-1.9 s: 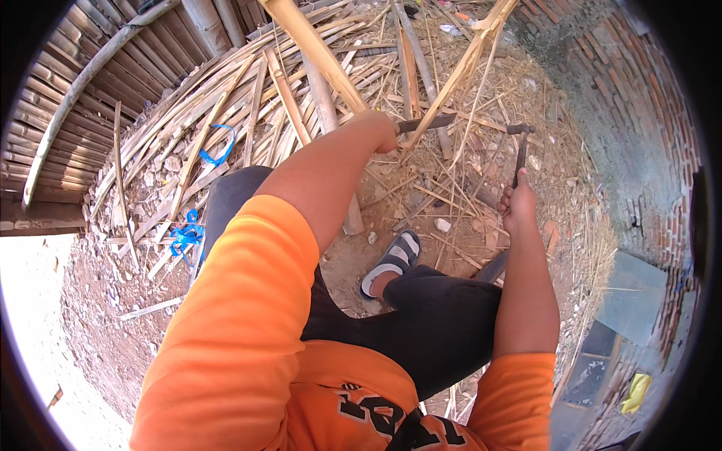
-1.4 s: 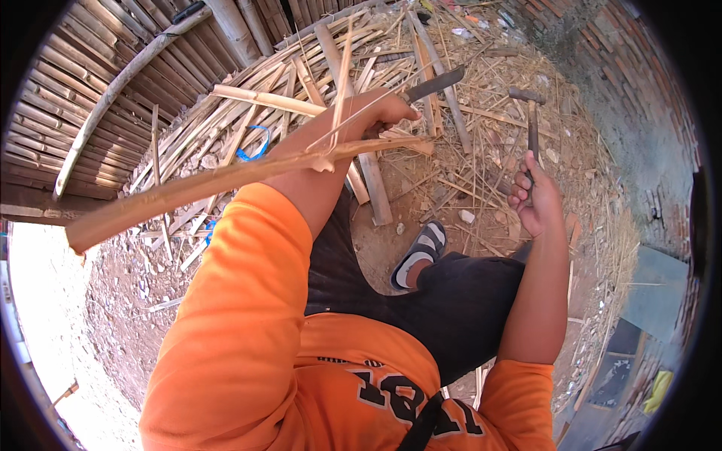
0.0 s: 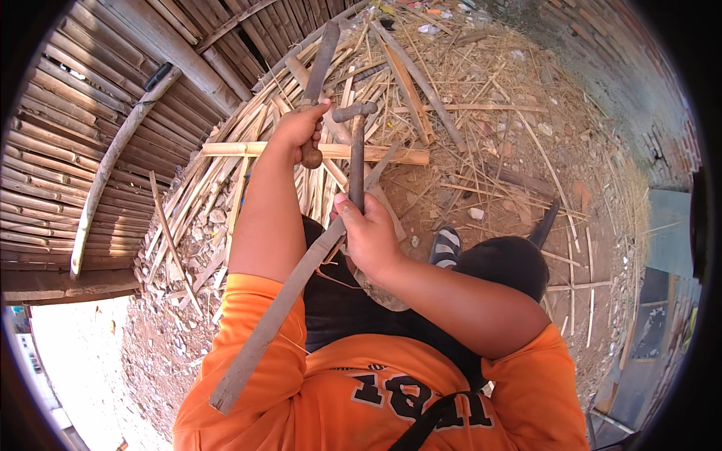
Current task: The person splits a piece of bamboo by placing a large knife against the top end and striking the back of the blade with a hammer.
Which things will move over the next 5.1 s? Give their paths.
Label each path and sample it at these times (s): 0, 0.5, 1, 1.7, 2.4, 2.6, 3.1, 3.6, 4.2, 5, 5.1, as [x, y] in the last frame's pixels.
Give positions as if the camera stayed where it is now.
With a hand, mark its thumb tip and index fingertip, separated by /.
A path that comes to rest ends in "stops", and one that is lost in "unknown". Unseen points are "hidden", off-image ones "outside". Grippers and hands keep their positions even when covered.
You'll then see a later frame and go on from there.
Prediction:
large knife with wooden handle: [315, 88] [237, 109] [216, 108] [227, 85] [238, 74] [231, 77] [200, 95] [214, 85] [249, 30] outside outside
hammer: [358, 152] [424, 35] [447, 68] [440, 156] [458, 128] [480, 77] [503, 19] hidden hidden hidden hidden
wide split bamboo piece: [322, 151] [322, 151] [322, 151] [322, 151] [389, 83] [398, 22] [380, 27] [485, 48] [406, 7] [429, 28] [425, 32]
narrow bamboo strip: [316, 255] [271, 71] [352, 107] stops
left hand: [330, 102]/[323, 119] [258, 102]/[261, 116] [232, 100]/[241, 115] [242, 81]/[248, 97] [254, 72]/[260, 90] [251, 73]/[258, 91] [229, 86]/[234, 100] [238, 84]/[243, 100] [274, 61]/[275, 80] outside/[315, 19] outside/[306, 24]
right hand: [337, 194]/[338, 213] [379, 48]/[371, 70] [431, 74]/[428, 81] [422, 167]/[426, 172] [428, 136]/[435, 137] [444, 99]/[450, 100] unknown

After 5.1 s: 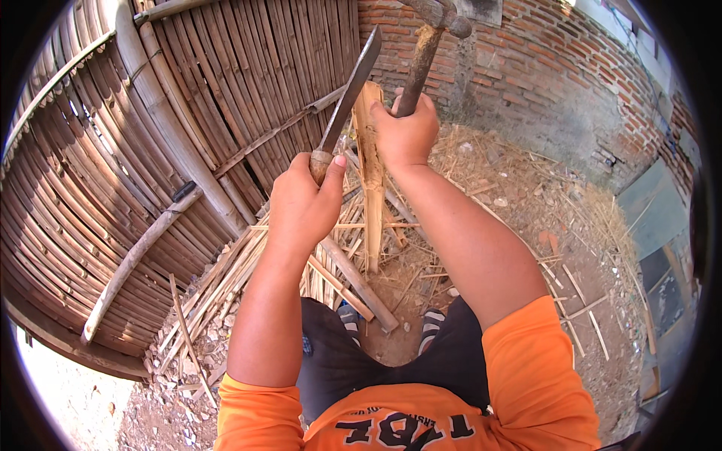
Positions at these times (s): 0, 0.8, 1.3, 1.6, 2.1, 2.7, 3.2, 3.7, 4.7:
large knife with wooden handle: [337, 120] [316, 113] [317, 118] [313, 124] [321, 130] [322, 132] [336, 136] [340, 139] [338, 145]
hammer: [420, 64] [475, 19] [427, 20] [424, 62] [462, 13] [434, 65] [477, 29] [475, 48] [445, 127]
wide split bamboo piece: [371, 175] [360, 182] [364, 187] [363, 190] [371, 196] [372, 194] [384, 196] [386, 197] [378, 193]
left hand: [340, 158]/[318, 175] [309, 154]/[282, 171] [309, 158]/[277, 176] [311, 159]/[279, 178] [316, 163]/[282, 182] [319, 164]/[283, 182] [331, 171]/[294, 183] [338, 175]/[300, 187] [333, 181]/[295, 197]
right hand: [375, 103]/[397, 99] [504, 52]/[503, 80] [465, 46]/[481, 77] [464, 66]/[487, 92] [477, 38]/[491, 68] [470, 74]/[491, 94] [484, 64]/[494, 89] [500, 83]/[508, 107] [475, 139]/[495, 152]

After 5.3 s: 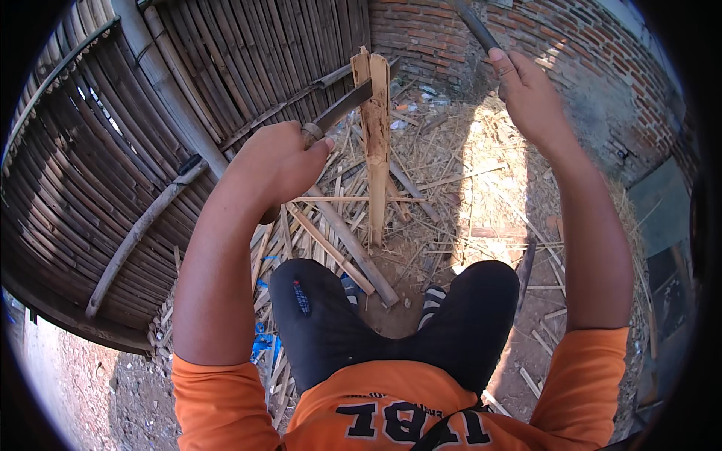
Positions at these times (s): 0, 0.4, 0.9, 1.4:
large knife with wooden handle: [336, 112] [338, 116] [334, 120] [343, 127]
hammer: [476, 27] [471, 36] [437, 89] [456, 70]
right hand: [480, 65]/[489, 91] [482, 72]/[486, 97] [467, 102]/[486, 125] [481, 87]/[496, 116]

